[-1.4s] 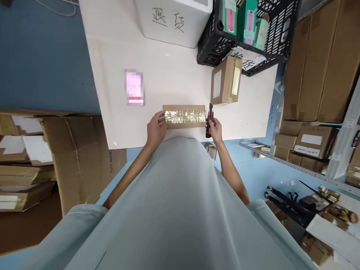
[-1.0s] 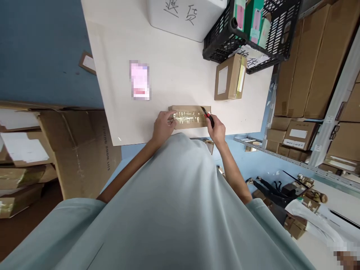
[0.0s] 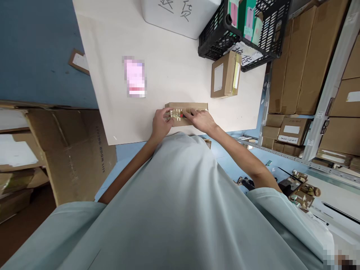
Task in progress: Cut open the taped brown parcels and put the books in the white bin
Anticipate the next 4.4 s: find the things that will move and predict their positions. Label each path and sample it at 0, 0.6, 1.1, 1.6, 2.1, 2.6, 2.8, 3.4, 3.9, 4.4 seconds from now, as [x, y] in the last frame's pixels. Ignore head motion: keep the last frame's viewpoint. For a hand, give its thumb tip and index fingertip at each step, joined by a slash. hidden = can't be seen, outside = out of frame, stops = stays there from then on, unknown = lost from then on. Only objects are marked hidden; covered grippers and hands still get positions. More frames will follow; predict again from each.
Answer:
long taped brown cardboard parcel: [187, 114] [186, 114] [184, 113] [190, 112] [190, 112] [189, 113] [188, 113] [190, 114] [191, 112] [203, 112]
red and black utility knife: [187, 116] [208, 114] [219, 114] [218, 112] [216, 116] [213, 118] [213, 119] [213, 126] [222, 122] [228, 115]
left hand: [172, 119]/[172, 109] [172, 118]/[169, 109] [172, 117]/[168, 108] [187, 112]/[182, 107] [206, 113]/[203, 104] [205, 113]/[204, 105] [206, 112]/[205, 104] [206, 113]/[205, 105] [208, 123]/[207, 102] [199, 127]/[200, 106]
right hand: [192, 117]/[184, 112] [207, 114]/[201, 114] [221, 115]/[212, 114] [216, 113]/[210, 113] [213, 119]/[209, 114] [212, 120]/[210, 115] [212, 120]/[210, 115] [212, 128]/[209, 125] [219, 125]/[215, 122] [225, 114]/[220, 110]

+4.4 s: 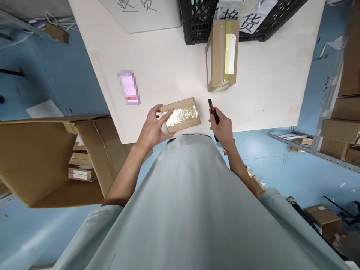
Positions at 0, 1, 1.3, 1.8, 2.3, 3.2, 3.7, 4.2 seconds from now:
long taped brown cardboard parcel: [179, 115] [176, 115] [176, 116] [177, 118] [178, 117] [163, 119] [154, 120] [168, 118]
red and black utility knife: [214, 115] [201, 123] [199, 124] [198, 126] [197, 126] [204, 115] [191, 118] [182, 119]
left hand: [177, 132]/[172, 109] [191, 117]/[193, 111] [190, 117]/[194, 112] [189, 116]/[193, 116] [191, 117]/[194, 116] [160, 127]/[158, 115] [142, 130]/[138, 116] [153, 121]/[158, 115]
right hand: [212, 114]/[211, 108] [199, 124]/[197, 116] [198, 126]/[199, 116] [199, 134]/[201, 122] [200, 134]/[202, 124] [202, 113]/[200, 111] [187, 113]/[189, 117] [179, 121]/[182, 113]

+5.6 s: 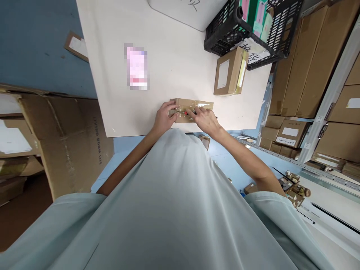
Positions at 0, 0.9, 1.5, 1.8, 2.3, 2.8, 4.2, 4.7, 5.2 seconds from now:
long taped brown cardboard parcel: [192, 111] [189, 110] [191, 110] [199, 110] [199, 106] [191, 108] stops
red and black utility knife: [194, 114] [217, 114] [224, 116] [229, 115] [225, 115] [203, 122] [216, 121] [221, 114] [217, 110]
left hand: [178, 113]/[179, 107] [179, 111]/[176, 105] [207, 122]/[210, 99] [208, 123]/[213, 95] [202, 125]/[190, 92] [183, 103]/[177, 101] [182, 102]/[182, 97] [205, 110]/[205, 106] [205, 111]/[204, 105]
right hand: [197, 116]/[187, 110] [217, 115]/[211, 112] [218, 117]/[213, 114] [223, 116]/[217, 112] [219, 115]/[212, 108] [199, 124]/[195, 118] [212, 124]/[207, 118] [216, 118]/[211, 109] [212, 115]/[210, 105]

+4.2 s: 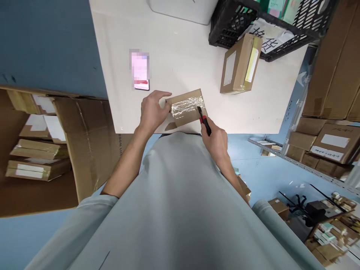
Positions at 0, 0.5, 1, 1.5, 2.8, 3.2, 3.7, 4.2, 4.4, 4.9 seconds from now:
long taped brown cardboard parcel: [186, 108] [186, 107] [184, 107] [187, 109] [190, 114] [189, 114] [190, 111] [190, 111] [192, 111] [209, 110]
red and black utility knife: [205, 122] [211, 115] [206, 111] hidden [211, 124] [211, 125] [230, 112] [233, 117] stops
left hand: [172, 101]/[174, 96] [199, 110]/[201, 105] [200, 111]/[201, 105] [203, 112]/[205, 105] [202, 113]/[204, 113] [202, 115]/[202, 114] [201, 116]/[199, 110] [156, 108]/[153, 111] [149, 105]/[153, 113] [186, 100]/[189, 108]
right hand: [204, 126]/[201, 119] [212, 119]/[209, 109] [207, 116]/[208, 104] unknown

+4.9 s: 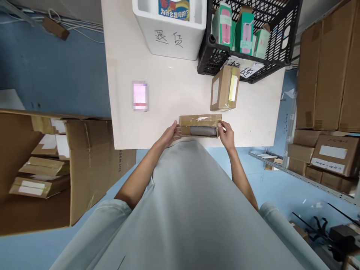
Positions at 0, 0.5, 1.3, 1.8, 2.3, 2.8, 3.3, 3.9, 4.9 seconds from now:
long taped brown cardboard parcel: [199, 126] [183, 124] [184, 121] [185, 123] [184, 124] [183, 122] [182, 122] [184, 128] [184, 128]
white foam wrapping sleeve: [202, 131] [187, 127] [187, 125] [185, 123] [184, 124] [188, 124] [187, 124] [192, 123] [191, 119]
left hand: [177, 119]/[182, 125] [164, 120]/[163, 128] [171, 136]/[165, 117] [171, 138]/[179, 127] [169, 137]/[167, 120] [177, 129]/[182, 120] [176, 124]/[178, 126] [179, 118]/[184, 119] [166, 125]/[174, 124]
right hand: [219, 124]/[217, 121] [203, 121]/[201, 119] [201, 107]/[201, 105] [192, 130]/[192, 121] [197, 137]/[198, 118] [196, 136]/[194, 112] [194, 136]/[194, 111] [191, 130]/[193, 114] [207, 119]/[206, 119]

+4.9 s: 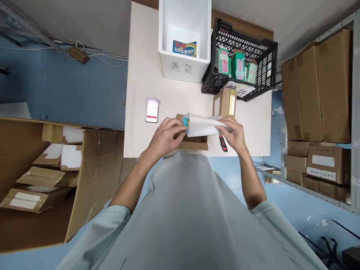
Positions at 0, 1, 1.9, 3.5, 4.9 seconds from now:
white foam wrapping sleeve: [204, 126] [184, 132] [199, 140] [203, 138] [203, 138]
turquoise children's picture book: [186, 121] [180, 126] [172, 136] [197, 127] [203, 114]
left hand: [183, 131]/[189, 130] [177, 131]/[181, 134] [165, 133]/[168, 129] [191, 122]/[190, 118] [196, 124]/[191, 122]
right hand: [216, 126]/[214, 126] [206, 132]/[208, 132] [206, 133]/[203, 128] [216, 129]/[212, 130] [217, 120]/[212, 118]

